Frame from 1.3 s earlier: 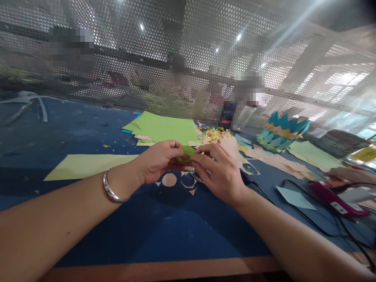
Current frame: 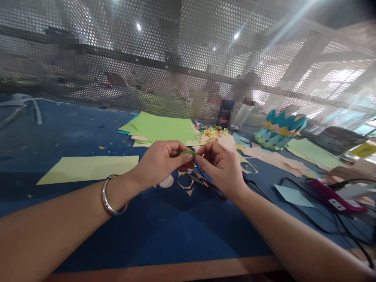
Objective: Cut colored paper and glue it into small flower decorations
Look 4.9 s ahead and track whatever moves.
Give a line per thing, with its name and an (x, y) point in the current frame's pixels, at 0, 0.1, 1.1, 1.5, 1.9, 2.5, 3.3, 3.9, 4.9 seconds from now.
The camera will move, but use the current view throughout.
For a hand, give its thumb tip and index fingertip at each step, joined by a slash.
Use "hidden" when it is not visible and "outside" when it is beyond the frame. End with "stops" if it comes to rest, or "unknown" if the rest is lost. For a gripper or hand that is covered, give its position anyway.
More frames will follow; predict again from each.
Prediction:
small green paper circle: (188, 154) (188, 153) (185, 159) (188, 159) (189, 163) (183, 156) (188, 159) (187, 162) (188, 163)
left hand: (197, 156)/(195, 158) (197, 156)/(195, 159) (190, 166)/(186, 168) (180, 154)/(178, 154) (191, 165)/(193, 162) (188, 155)/(180, 152) (191, 159)/(192, 168) (190, 162)/(188, 172) (193, 171)/(192, 175)
right hand: (196, 157)/(199, 157) (196, 157)/(199, 157) (194, 165)/(196, 166) (196, 165)/(199, 167) (194, 171)/(199, 172) (194, 165)/(190, 164) (195, 164)/(194, 164) (192, 166)/(194, 163) (188, 165)/(195, 161)

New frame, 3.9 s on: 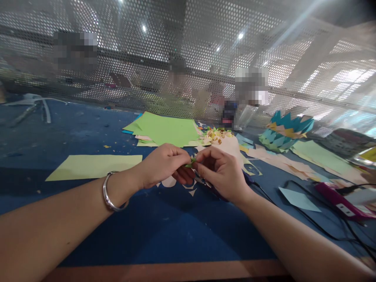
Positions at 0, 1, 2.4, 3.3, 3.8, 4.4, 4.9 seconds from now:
small green paper circle: (191, 162) (191, 163) (196, 160) (184, 185) (182, 188) (185, 182) (185, 182)
small peach paper circle: (169, 182) (169, 182) (169, 182) (170, 182) (169, 184) (181, 158) (186, 161)
left hand: (194, 162)/(192, 172) (197, 171)/(195, 175) (200, 159)/(193, 170) (172, 183)/(171, 180) (174, 187)/(170, 181) (192, 158)/(185, 153) (195, 160)/(192, 157)
right hand: (195, 166)/(197, 163) (192, 164)/(199, 161) (197, 158)/(200, 164) (194, 185)/(193, 190) (189, 187)/(191, 191) (187, 175)/(189, 170) (196, 167)/(191, 166)

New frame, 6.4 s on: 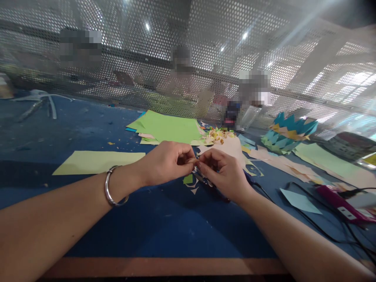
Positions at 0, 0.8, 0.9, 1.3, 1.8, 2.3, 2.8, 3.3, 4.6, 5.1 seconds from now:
small peach paper circle: (194, 160) (197, 161) (196, 161) (198, 160) (197, 164) (196, 157) (182, 142) (185, 148) (197, 152) (195, 150)
dark-handled scissors: (210, 184) (210, 184) (210, 184) (210, 184) (210, 184) (210, 184) (210, 184) (209, 186) (208, 167) (207, 160)
left hand: (197, 166)/(192, 167) (199, 168)/(195, 169) (198, 169)/(195, 169) (193, 160)/(189, 159) (198, 168)/(197, 166) (200, 157)/(196, 147) (187, 141)/(182, 139) (191, 148)/(187, 148) (205, 152)/(196, 153) (201, 149)/(193, 150)
right hand: (198, 164)/(200, 166) (199, 169)/(202, 170) (199, 169)/(203, 171) (203, 169)/(206, 170) (201, 172)/(204, 173) (200, 162)/(201, 164) (210, 173)/(214, 178) (204, 176)/(212, 179) (203, 158)/(206, 166) (211, 147)/(211, 163)

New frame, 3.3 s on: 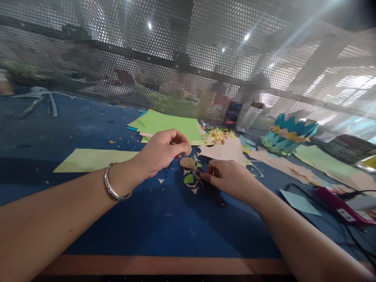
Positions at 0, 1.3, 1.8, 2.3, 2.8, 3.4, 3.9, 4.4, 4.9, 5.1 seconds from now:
small peach paper circle: (187, 147) (199, 151) (197, 150) (200, 151) (199, 153) (199, 154) (198, 155) stops
dark-handled scissors: (211, 185) (212, 166) (211, 159) (209, 157) (207, 156) stops
left hand: (193, 147)/(189, 148) (207, 151)/(198, 152) (203, 149)/(195, 150) (203, 149)/(195, 151) (206, 151)/(195, 154) (206, 151)/(196, 154) (206, 149)/(198, 156) (204, 151)/(198, 158) (205, 153)/(198, 157) (205, 154)/(198, 156)
right hand: (204, 176)/(213, 179) (204, 157)/(208, 166) (213, 147)/(212, 162) (208, 148)/(204, 166) (207, 149)/(207, 167) (206, 150)/(209, 168) (206, 151)/(211, 170) (205, 153)/(211, 171) (204, 156)/(212, 172) (204, 156)/(212, 172)

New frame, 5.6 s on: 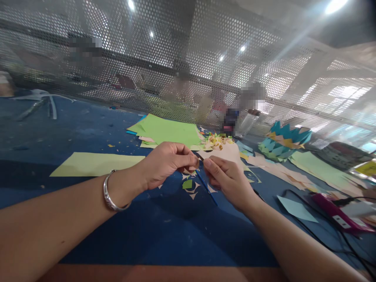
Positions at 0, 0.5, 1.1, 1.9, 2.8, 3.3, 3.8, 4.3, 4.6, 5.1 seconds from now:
small peach paper circle: (196, 161) (196, 156) (198, 160) (200, 158) (190, 153) (195, 163) (200, 164) (200, 164) (200, 164) (198, 166)
dark-handled scissors: (205, 162) (207, 161) (208, 162) (210, 161) (203, 172) (208, 188) stops
left hand: (205, 159)/(196, 162) (203, 156)/(194, 155) (206, 159)/(196, 155) (206, 158)/(196, 154) (195, 152)/(189, 148) (201, 160)/(193, 156) (206, 165)/(203, 163) (208, 171)/(204, 167) (206, 171)/(204, 164) (200, 173)/(204, 163)
right hand: (205, 161)/(211, 177) (206, 159)/(211, 174) (204, 163)/(207, 171) (207, 160)/(208, 171) (205, 175)/(214, 179) (203, 171)/(197, 169) (206, 170)/(204, 171) (205, 169)/(205, 171) (205, 171)/(204, 171) (204, 172)/(201, 169)

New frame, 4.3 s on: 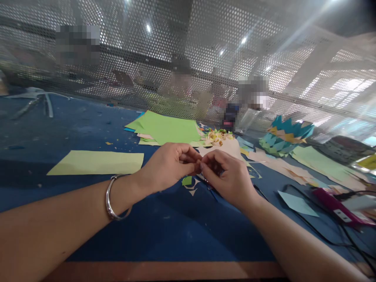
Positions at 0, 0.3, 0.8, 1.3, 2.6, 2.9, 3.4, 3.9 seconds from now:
small green paper circle: (187, 181) (187, 181) (187, 181) (187, 181) (189, 180) (188, 178) (191, 167) (191, 169)
small peach paper circle: (199, 161) (199, 161) (196, 162) (197, 165) (200, 170) (198, 171) (195, 168) (195, 165)
left hand: (207, 168)/(203, 163) (205, 167)/(203, 160) (199, 169)/(202, 159) (196, 170)/(198, 173) (185, 186)/(188, 185) (187, 181)/(189, 177) (184, 171)/(190, 170) (192, 165)/(193, 167)
right hand: (204, 166)/(204, 167) (204, 167)/(203, 167) (204, 168)/(200, 166) (201, 168)/(200, 168) (203, 169)/(205, 173) (200, 176)/(200, 180) (200, 170)/(199, 173) (202, 171)/(197, 173)

